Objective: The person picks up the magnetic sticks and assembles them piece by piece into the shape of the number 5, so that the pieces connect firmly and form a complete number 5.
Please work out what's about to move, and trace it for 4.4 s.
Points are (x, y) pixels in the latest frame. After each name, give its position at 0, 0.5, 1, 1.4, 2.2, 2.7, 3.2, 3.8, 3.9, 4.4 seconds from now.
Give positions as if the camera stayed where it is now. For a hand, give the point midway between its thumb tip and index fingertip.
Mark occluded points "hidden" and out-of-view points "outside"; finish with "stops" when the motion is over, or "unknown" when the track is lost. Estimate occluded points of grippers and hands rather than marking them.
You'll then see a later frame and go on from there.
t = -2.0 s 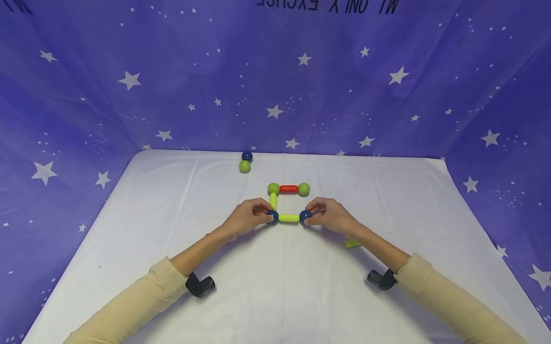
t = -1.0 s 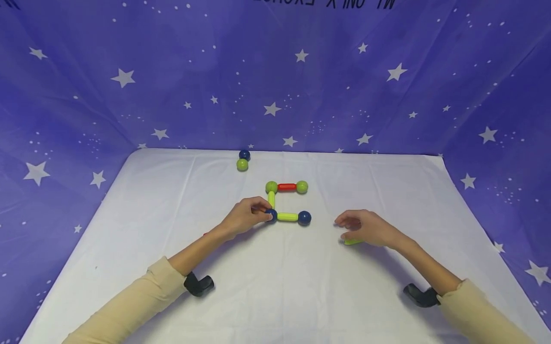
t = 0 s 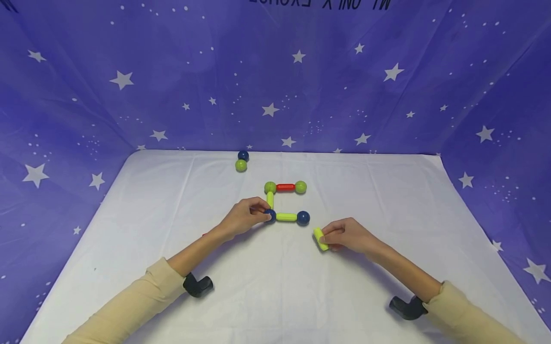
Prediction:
lime green magnetic stick: (321, 239) (308, 237) stops
green magnetic ball: (241, 165) (241, 165) (241, 165) (241, 165) (241, 165) (241, 165) (243, 167) (267, 195) (273, 204) (300, 246)
left hand: (269, 215) (269, 215) (269, 215) (269, 215) (257, 195) (238, 164) (240, 165) (264, 196) (271, 205) (298, 249)
right hand: (320, 239) (308, 239) (306, 237) (308, 229) (301, 217) stops

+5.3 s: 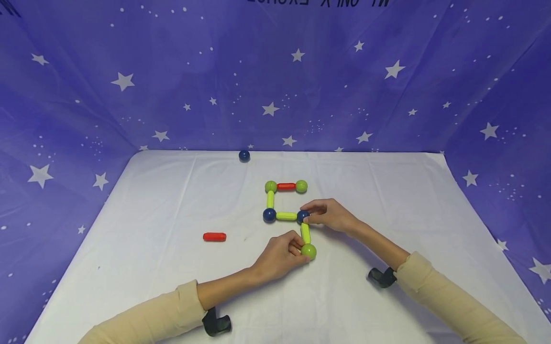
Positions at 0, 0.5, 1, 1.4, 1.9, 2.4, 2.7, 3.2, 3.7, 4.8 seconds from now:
red magnetic stick: (214, 237) (214, 237) (214, 237) (214, 237) (214, 237) (216, 238) (226, 241) (248, 247) (268, 251) (285, 250)
left hand: (306, 255) (305, 255) (302, 254) (265, 240) (214, 240) (213, 241) (224, 244) (247, 250) (268, 254) (284, 252)
right hand: (301, 216) (301, 216) (301, 216) (301, 216) (301, 216) (301, 216) (304, 214) (310, 236) (307, 246) (306, 249)

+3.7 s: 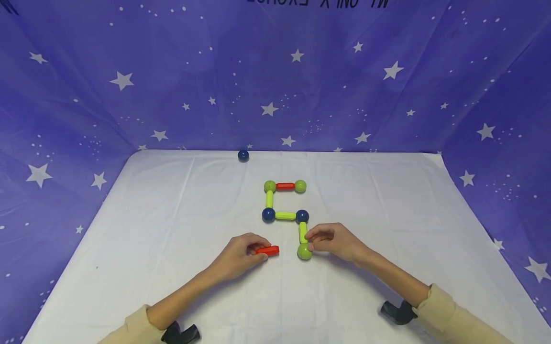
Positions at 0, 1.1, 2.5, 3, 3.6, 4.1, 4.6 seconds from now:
red magnetic stick: (268, 250) (284, 250) stops
dark blue magnetic ball: (243, 156) (243, 156) (243, 156) (243, 156) (246, 158) (250, 192) (258, 231)
left hand: (267, 254) (283, 252) (250, 183) (241, 153) (244, 155) (249, 191) (256, 231)

